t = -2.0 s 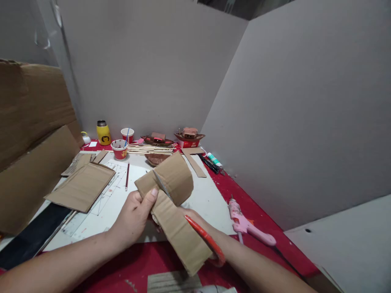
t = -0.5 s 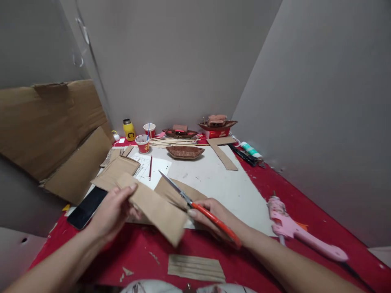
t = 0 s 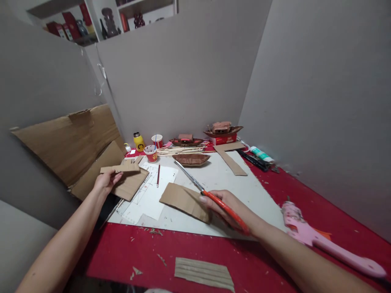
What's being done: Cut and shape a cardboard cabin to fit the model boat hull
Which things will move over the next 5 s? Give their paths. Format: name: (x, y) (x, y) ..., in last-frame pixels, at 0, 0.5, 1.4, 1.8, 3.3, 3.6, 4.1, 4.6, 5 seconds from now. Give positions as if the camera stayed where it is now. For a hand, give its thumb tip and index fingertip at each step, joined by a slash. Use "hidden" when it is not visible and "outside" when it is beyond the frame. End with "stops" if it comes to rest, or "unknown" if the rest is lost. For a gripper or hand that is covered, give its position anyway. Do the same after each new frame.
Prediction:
scissors with orange and green handles: (208, 195) (220, 187) (227, 186) (214, 187) (208, 202) (209, 204) (209, 203) (208, 201) (212, 192)
curved cardboard cabin piece: (185, 201) (185, 201) (189, 202) (191, 218) (179, 192) (181, 194) (183, 204) (174, 209) (173, 200)
long cardboard offcut strip: (120, 168) (129, 175) (126, 176) stops
left hand: (115, 165)/(117, 166) (122, 177)/(122, 177) (181, 195)/(180, 181) (183, 194)/(186, 177) (175, 175)/(178, 169) (176, 176)/(180, 172) (177, 182)/(182, 180) (175, 184)/(180, 181) (173, 179)/(176, 176)
right hand: (195, 200)/(213, 209) (205, 187)/(218, 199) (228, 191)/(233, 191) (204, 199)/(206, 191) (202, 205)/(206, 213) (203, 204)/(207, 218) (202, 204)/(207, 216) (199, 202)/(216, 217) (207, 191)/(216, 208)

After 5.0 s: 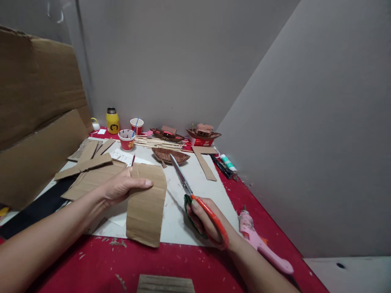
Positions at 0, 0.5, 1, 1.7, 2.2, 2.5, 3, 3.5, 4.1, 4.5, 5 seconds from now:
scissors with orange and green handles: (194, 201) (194, 206) (241, 197) (201, 207) (196, 214) (197, 214) (194, 214) (195, 217) (194, 217) (203, 200) (212, 201)
curved cardboard cabin piece: (147, 204) (144, 249) (186, 177) (139, 153) (145, 160) (144, 161) (143, 163) (143, 165) (150, 171) (153, 178) (166, 218)
left hand: (154, 184)/(157, 177) (176, 230)/(178, 231) (153, 176)/(155, 173) (147, 162)/(148, 149) (155, 172)/(157, 164) (154, 170)/(153, 160) (155, 172)/(154, 155) (152, 171)/(152, 153) (160, 180)/(163, 164) (161, 193)/(162, 173) (173, 231)/(182, 222)
right hand: (190, 201)/(193, 218) (184, 215)/(181, 219) (214, 193)/(212, 196) (203, 214)/(182, 206) (195, 225)/(181, 220) (191, 220)/(193, 229) (189, 223)/(187, 227) (185, 223)/(196, 231) (186, 220)/(195, 231) (196, 200)/(195, 212) (210, 202)/(195, 212)

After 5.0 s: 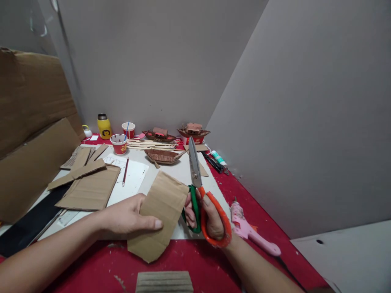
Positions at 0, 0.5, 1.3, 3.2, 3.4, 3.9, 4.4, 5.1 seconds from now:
scissors with orange and green handles: (200, 195) (191, 206) (179, 216) (218, 194) (213, 197) (192, 205) (183, 211) (182, 211)
curved cardboard cabin piece: (159, 216) (155, 230) (137, 203) (163, 192) (164, 184) (130, 157) stops
left hand: (164, 226)/(173, 218) (166, 203)/(174, 201) (147, 182)/(149, 179) (157, 201)/(160, 195) (172, 222)/(180, 211) (146, 170)/(147, 168) (147, 175)/(150, 166) (146, 176)/(149, 166)
right hand: (198, 196)/(186, 208) (183, 215)/(176, 217) (178, 236)/(176, 225) (191, 198)/(190, 195) (186, 197)/(183, 196) (189, 210)/(176, 206) (184, 224)/(168, 212) (183, 224)/(167, 214)

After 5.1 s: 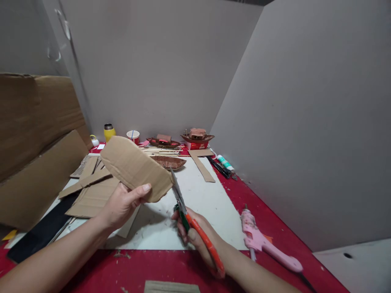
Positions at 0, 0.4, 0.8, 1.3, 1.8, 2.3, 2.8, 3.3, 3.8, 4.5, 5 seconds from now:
scissors with orange and green handles: (188, 220) (188, 218) (187, 218) (187, 218) (187, 217) (167, 232) (174, 227) stops
curved cardboard cabin piece: (136, 168) (137, 169) (135, 170) (135, 170) (138, 175) (132, 170) (174, 220) (187, 174) (176, 150) (170, 157) (170, 156)
left hand: (151, 184)/(153, 173) (152, 185)/(152, 179) (147, 183)/(146, 175) (144, 184)/(145, 177) (150, 189)/(151, 181) (149, 186)/(150, 184) (173, 253)/(184, 239) (189, 181)/(191, 173) (174, 157)/(175, 152) (165, 163)/(163, 163) (165, 162)/(161, 163)
right hand: (189, 233)/(173, 222) (183, 224)/(186, 234) (181, 222)/(189, 233) (178, 229)/(189, 234) (182, 222)/(190, 235) (172, 242)/(175, 240) (199, 233)/(174, 189) (193, 163)/(184, 152) (177, 149)/(176, 149) (174, 154)/(172, 155) (168, 153)/(167, 150)

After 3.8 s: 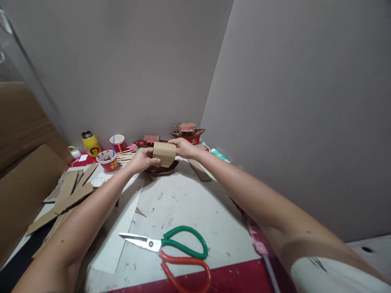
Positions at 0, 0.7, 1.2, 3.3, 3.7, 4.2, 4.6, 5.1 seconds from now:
curved cardboard cabin piece: (164, 154) (160, 162) (159, 160) (175, 182) (174, 182) (174, 183) (177, 184) (180, 207)
brown model boat hull: (162, 168) (163, 173) (162, 172) (180, 206) (180, 206) (180, 208) (181, 212) (177, 219)
pink hot glue gun: (257, 240) hidden hidden (264, 235) (262, 223) (266, 205) (260, 202) (253, 197)
left hand: (162, 163)/(163, 156) (155, 170)/(152, 170) (154, 168)/(150, 170) (169, 205)/(167, 206) (170, 203)/(165, 210) (171, 201)/(164, 212) (170, 205)/(165, 213) (170, 221)/(171, 221)
right hand: (166, 152)/(165, 152) (163, 158)/(162, 159) (157, 157)/(156, 154) (286, 253)/(271, 241) (286, 234)/(274, 230) (286, 218)/(279, 215) (204, 180)/(193, 165) (184, 197)/(173, 197)

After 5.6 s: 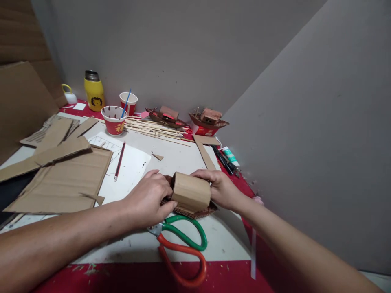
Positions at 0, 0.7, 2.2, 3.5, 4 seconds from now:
curved cardboard cabin piece: (191, 193) (192, 196) (180, 160) (184, 182) (177, 190)
brown model boat hull: (188, 208) (180, 206) (192, 176) (187, 197) (185, 212)
left hand: (175, 203)/(170, 206) (163, 187)/(174, 178) (164, 158)/(178, 156) (166, 178)/(177, 176) (185, 202)/(170, 200)
right hand: (195, 185)/(188, 186) (192, 187)/(187, 188) (318, 198)/(299, 184) (206, 207)/(196, 207) (274, 213)/(257, 202)

